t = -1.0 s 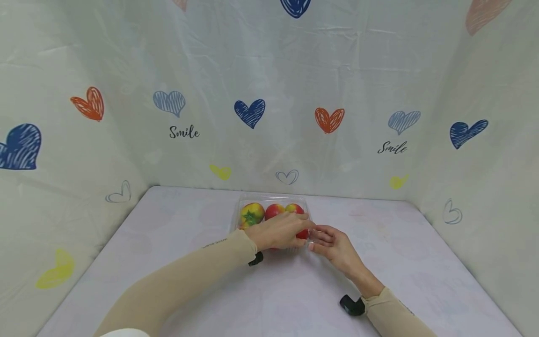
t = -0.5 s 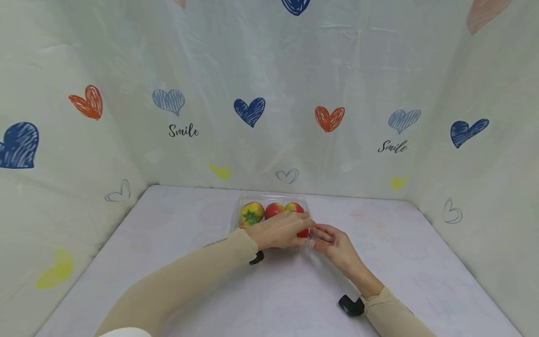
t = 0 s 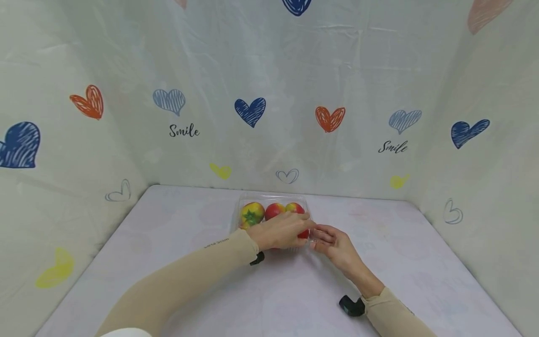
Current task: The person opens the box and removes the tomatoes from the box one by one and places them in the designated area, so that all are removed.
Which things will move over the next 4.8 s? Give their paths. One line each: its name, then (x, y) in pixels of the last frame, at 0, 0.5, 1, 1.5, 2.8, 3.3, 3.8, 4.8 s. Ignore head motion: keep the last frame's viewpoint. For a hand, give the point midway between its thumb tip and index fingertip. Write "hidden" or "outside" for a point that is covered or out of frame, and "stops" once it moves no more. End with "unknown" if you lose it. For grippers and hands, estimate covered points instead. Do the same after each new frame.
left hand: (311, 237) (310, 238) (310, 241) (309, 239) (308, 233) (305, 234) (275, 237) (238, 227)

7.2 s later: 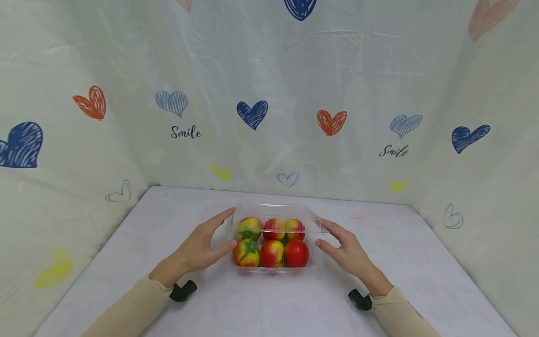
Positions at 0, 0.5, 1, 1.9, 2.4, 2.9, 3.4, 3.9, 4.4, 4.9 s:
left hand: (232, 228) (230, 220) (230, 213) (231, 204) (231, 199) (232, 195) (233, 193) stops
right hand: (315, 233) (316, 222) (315, 216) (315, 206) (315, 202) (315, 199) (316, 197) (314, 195) stops

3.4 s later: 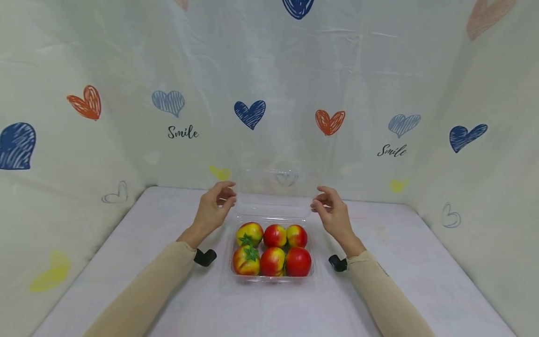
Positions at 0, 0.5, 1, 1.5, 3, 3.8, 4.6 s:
clear plastic clamshell box: (273, 235) (273, 235) (273, 236) (273, 238) (273, 246) stops
left hand: (231, 193) (231, 192) (230, 192) (231, 191) (233, 202) (234, 211) (234, 212)
right hand: (314, 197) (312, 195) (311, 194) (310, 193) (306, 204) (303, 212) (307, 212)

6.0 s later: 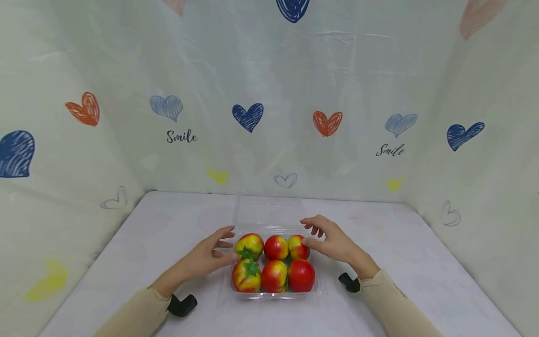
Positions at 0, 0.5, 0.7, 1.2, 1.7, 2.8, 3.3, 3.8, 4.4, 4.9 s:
red and yellow tomato: (298, 247) (298, 247) (298, 247) (298, 247) (299, 246) (301, 241) (302, 234) (298, 235) (300, 236) (303, 231)
left hand: (232, 244) (232, 260) (232, 261) unknown
right hand: (300, 235) (295, 244) (293, 247) (293, 248) (293, 248) (297, 241) (301, 232) (296, 234) (298, 236) (302, 232)

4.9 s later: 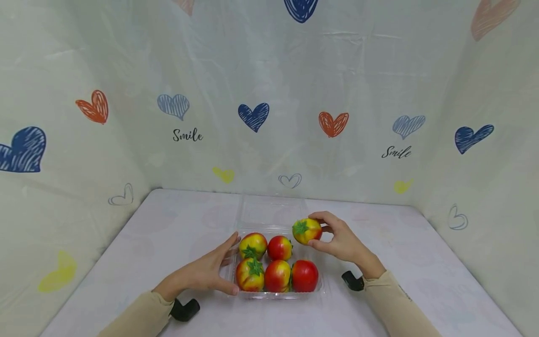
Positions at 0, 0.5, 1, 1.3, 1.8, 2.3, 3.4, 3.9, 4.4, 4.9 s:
red and yellow tomato: (307, 231) (314, 225) (318, 223) (323, 220) (332, 216) (336, 220) (339, 224) stops
right hand: (306, 232) (313, 226) (318, 223) (325, 221) (334, 218) (338, 221) (342, 225) (341, 224) (341, 224) (345, 223)

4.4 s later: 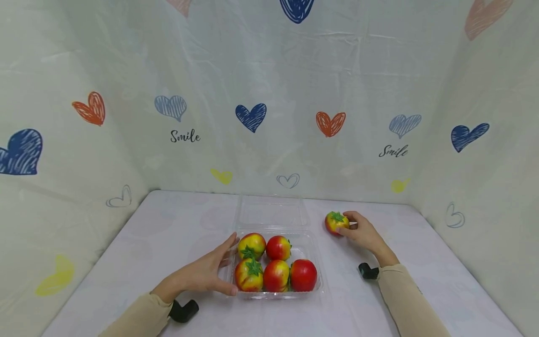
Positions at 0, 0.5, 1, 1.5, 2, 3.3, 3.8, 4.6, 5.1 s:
right hand: (339, 223) (343, 222) (347, 214) (334, 217) (316, 227) (296, 268) (296, 276) stops

